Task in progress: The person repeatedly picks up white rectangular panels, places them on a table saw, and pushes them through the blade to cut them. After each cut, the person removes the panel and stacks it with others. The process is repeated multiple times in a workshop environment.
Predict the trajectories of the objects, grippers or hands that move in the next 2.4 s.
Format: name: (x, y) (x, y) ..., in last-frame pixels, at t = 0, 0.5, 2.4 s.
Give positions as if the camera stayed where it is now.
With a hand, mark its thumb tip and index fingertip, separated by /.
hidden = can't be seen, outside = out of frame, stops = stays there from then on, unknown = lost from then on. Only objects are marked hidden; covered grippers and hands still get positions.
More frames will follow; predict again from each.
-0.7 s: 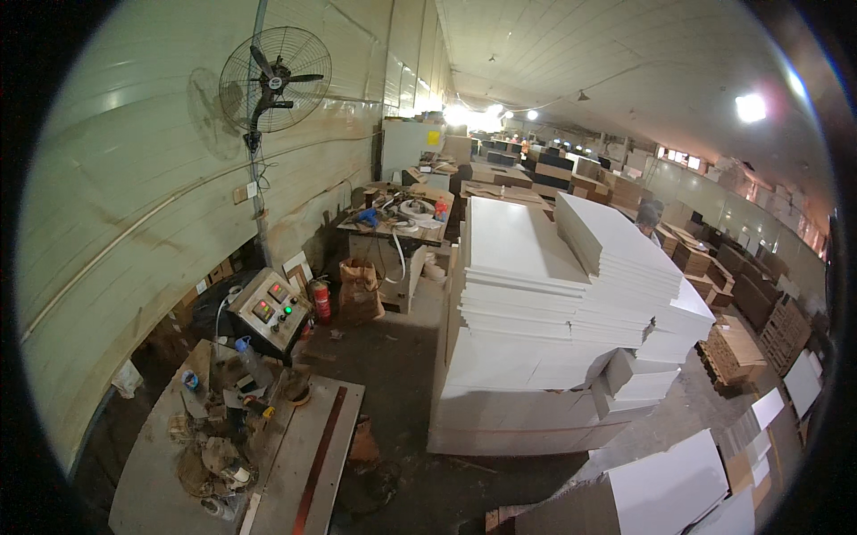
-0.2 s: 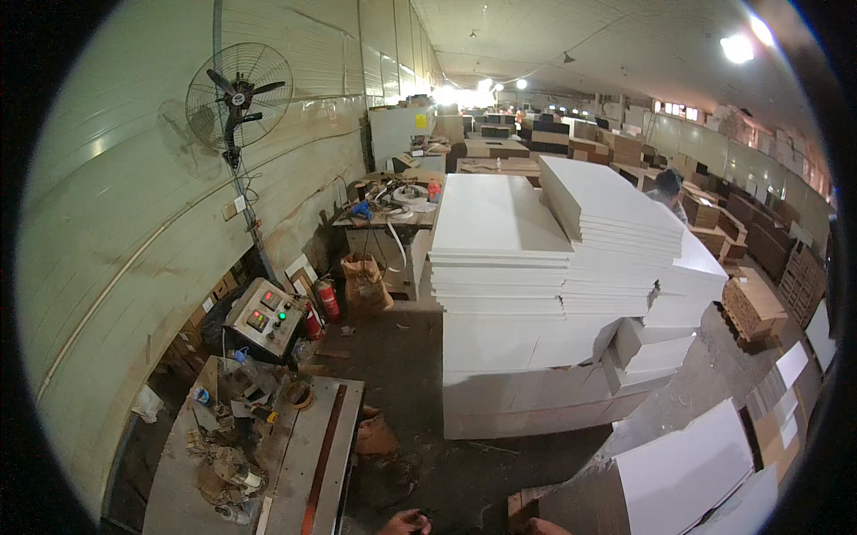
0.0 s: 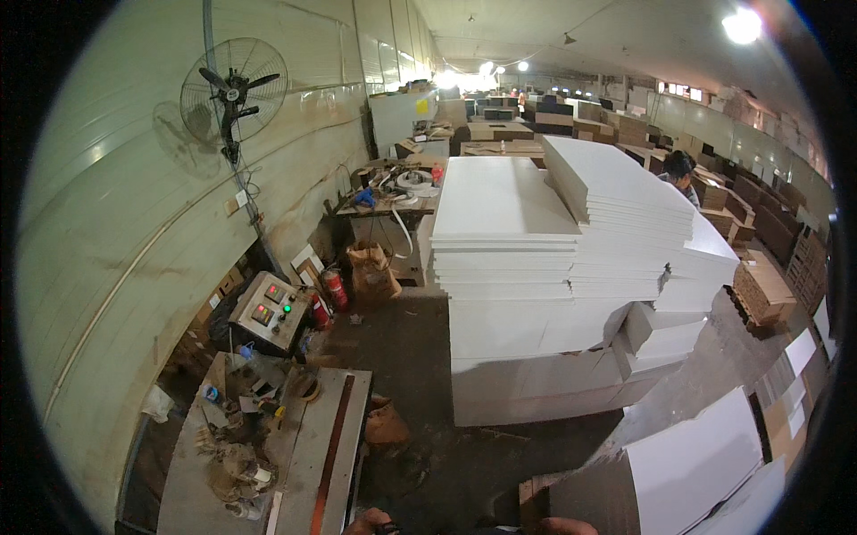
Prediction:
left hand: (382, 524)/(389, 515) outside unknown
right hand: (536, 530)/(535, 530) outside/(423, 534) unknown

